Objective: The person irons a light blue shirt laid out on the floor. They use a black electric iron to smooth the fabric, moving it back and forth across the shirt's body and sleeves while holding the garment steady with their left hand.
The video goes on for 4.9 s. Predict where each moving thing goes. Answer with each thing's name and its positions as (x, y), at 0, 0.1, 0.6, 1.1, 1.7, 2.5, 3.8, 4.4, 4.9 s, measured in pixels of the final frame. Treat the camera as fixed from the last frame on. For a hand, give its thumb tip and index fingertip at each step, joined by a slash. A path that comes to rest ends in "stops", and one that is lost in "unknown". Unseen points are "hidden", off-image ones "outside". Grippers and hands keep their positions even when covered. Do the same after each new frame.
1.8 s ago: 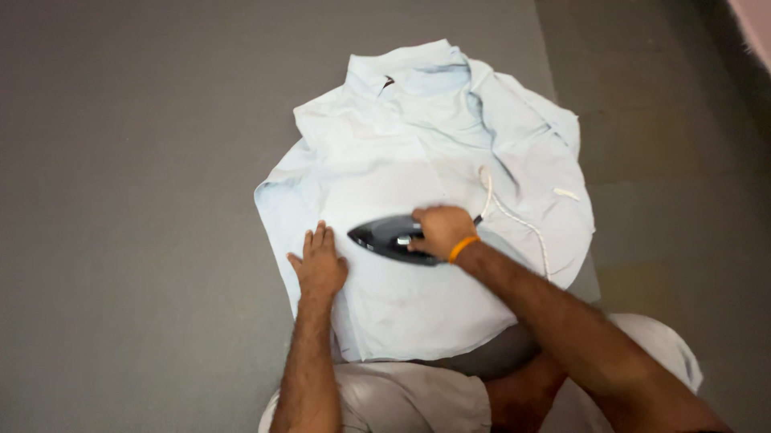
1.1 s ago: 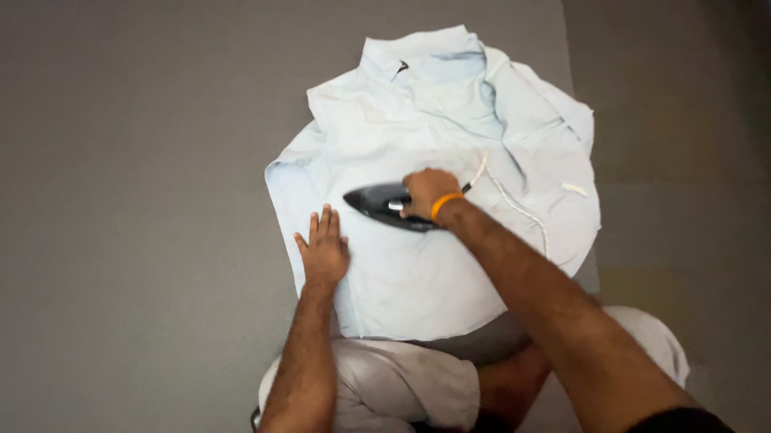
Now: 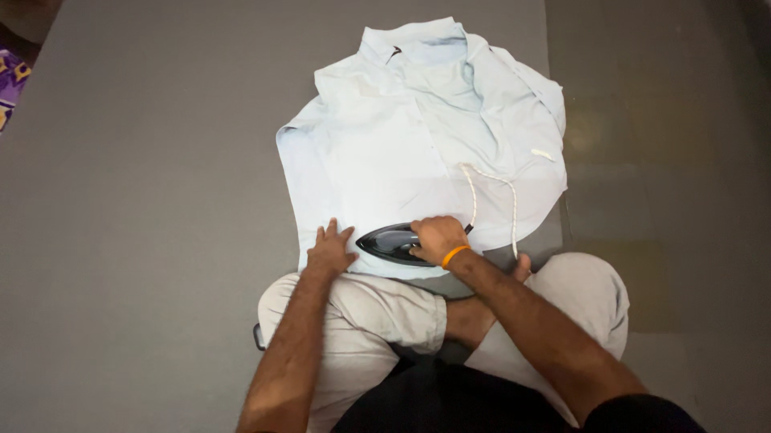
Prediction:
black electric iron: (407, 244) (407, 245) (406, 244) (421, 228) (430, 227) (426, 232) (425, 233) (394, 259) (403, 250)
right hand: (413, 252)/(418, 236) (412, 252)/(419, 235) (421, 261)/(412, 228) (427, 242)/(434, 221) (439, 237)/(444, 216) (431, 241)/(441, 224) (428, 239)/(439, 221) (403, 269)/(410, 249) (415, 254)/(421, 237)

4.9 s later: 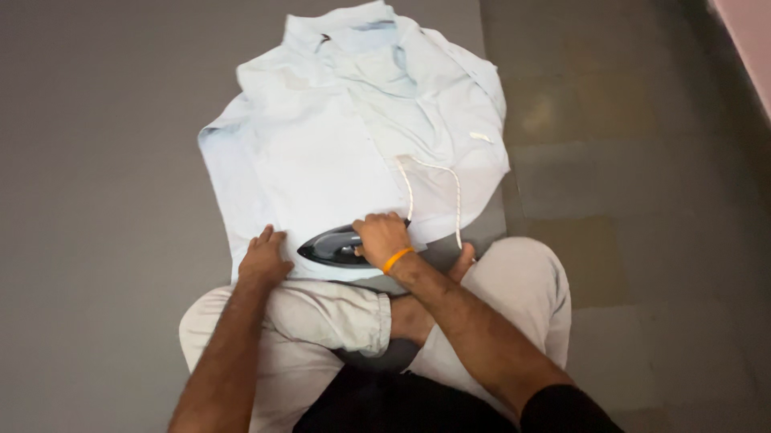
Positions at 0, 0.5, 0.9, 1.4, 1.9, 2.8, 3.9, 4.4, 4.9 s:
black electric iron: (348, 249) (445, 166) (399, 196) (402, 196) (404, 196) (423, 180) (417, 188) (417, 188) (405, 201)
light blue shirt: (355, 144) (355, 144) (355, 144) (355, 144) (368, 140) (358, 149) (348, 154) (348, 158) (339, 162)
left hand: (289, 267)/(282, 232) (291, 267)/(283, 233) (291, 264)/(281, 231) (337, 258)/(327, 243) (378, 256)/(376, 238) (362, 263)/(362, 253) (342, 281)/(347, 275) (340, 289)/(343, 288) (310, 265)/(312, 259)
right hand: (356, 253)/(361, 235) (449, 173)/(460, 160) (406, 197)/(406, 178) (400, 203)/(410, 181) (399, 202)/(412, 184) (425, 178)/(436, 165) (428, 239)/(429, 239) (433, 259)/(435, 257) (403, 223)/(408, 207)

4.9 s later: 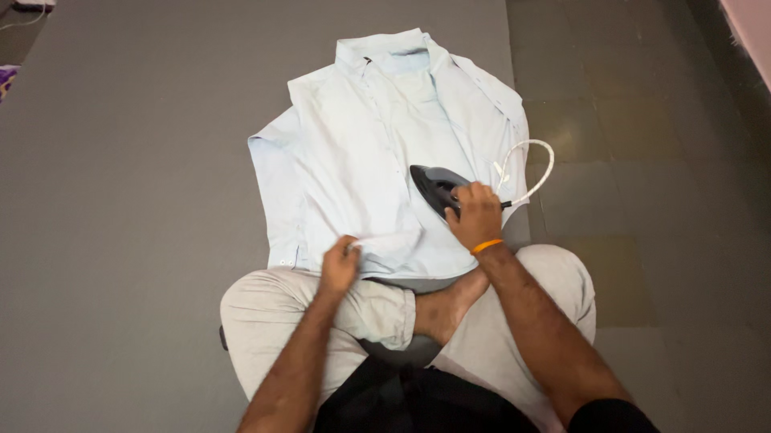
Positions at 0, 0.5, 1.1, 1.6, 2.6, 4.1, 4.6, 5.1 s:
black electric iron: (447, 195) (448, 195) (441, 197) (438, 204) (448, 205) (448, 205) (448, 205) (438, 211)
light blue shirt: (388, 159) (385, 166) (377, 168) (380, 164) (387, 153) (380, 171) (369, 168) (369, 168)
left hand: (357, 248)/(358, 243) (222, 300)/(212, 302) (370, 274)/(365, 253) (398, 289)/(378, 286) (421, 305)/(417, 279) (436, 317)/(432, 290) (426, 280)/(429, 262) (325, 248)/(316, 238)
right hand: (446, 213)/(453, 198) (452, 209)/(466, 177) (448, 208)/(460, 182) (446, 217)/(458, 198) (550, 184)/(553, 182) (542, 227)/(549, 221) (570, 165)/(577, 162) (436, 210)/(450, 185)

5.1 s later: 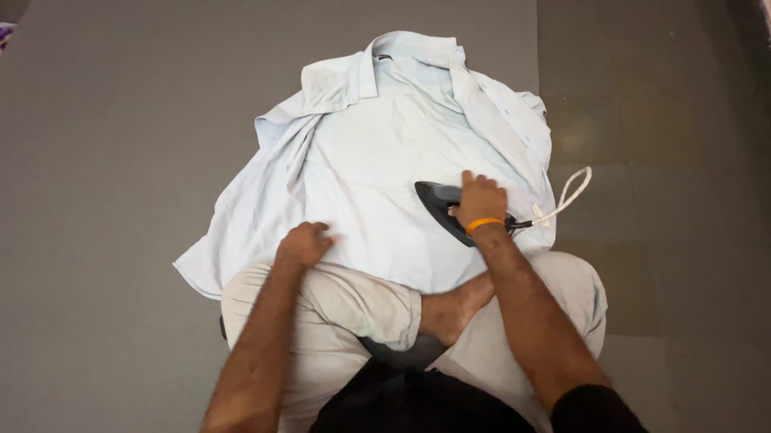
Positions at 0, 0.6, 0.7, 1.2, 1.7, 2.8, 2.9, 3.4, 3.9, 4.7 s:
black electric iron: (453, 212) (407, 234) (388, 247) (487, 187) (394, 248) (427, 209) (450, 191) (399, 235) (457, 186) (390, 231)
left hand: (334, 239)/(325, 229) (330, 238)/(317, 223) (328, 238)/(315, 224) (328, 240)/(315, 227) (326, 237)/(312, 225) stops
right hand: (450, 210)/(467, 185) (413, 243)/(413, 219) (396, 255)/(396, 229) (486, 194)/(506, 175) (407, 255)/(407, 233) (434, 215)/(442, 182) (455, 200)/(469, 173) (409, 244)/(413, 223) (458, 195)/(475, 178) (398, 237)/(403, 218)

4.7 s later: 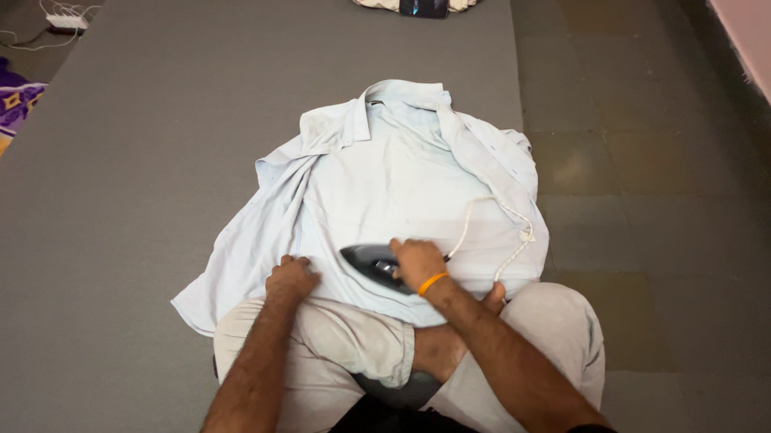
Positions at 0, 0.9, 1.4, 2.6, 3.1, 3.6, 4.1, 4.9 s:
black electric iron: (387, 267) (373, 273) (481, 221) (474, 220) (375, 273) (462, 224) (376, 271) (428, 232)
right hand: (395, 272)/(400, 253) (387, 280)/(361, 253) (490, 223)/(499, 190) (472, 227)/(491, 209) (388, 278)/(389, 258) (462, 230)/(481, 214) (387, 280)/(388, 256) (430, 243)/(440, 225)

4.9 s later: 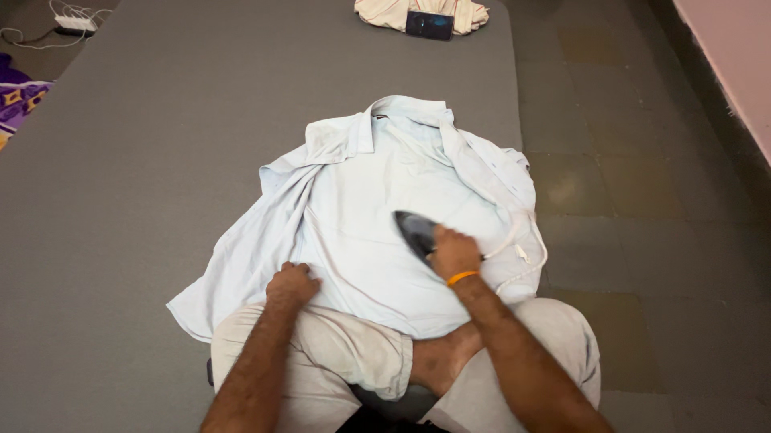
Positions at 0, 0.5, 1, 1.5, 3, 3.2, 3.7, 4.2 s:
black electric iron: (428, 243) (405, 255) (448, 240) (387, 275) (453, 234) (440, 240) (390, 276) (455, 239)
right hand: (429, 254)/(440, 237) (413, 261)/(420, 241) (449, 244)/(464, 229) (394, 280)/(404, 263) (455, 237)/(471, 225) (439, 244)/(456, 232) (398, 280)/(403, 262) (456, 244)/(473, 231)

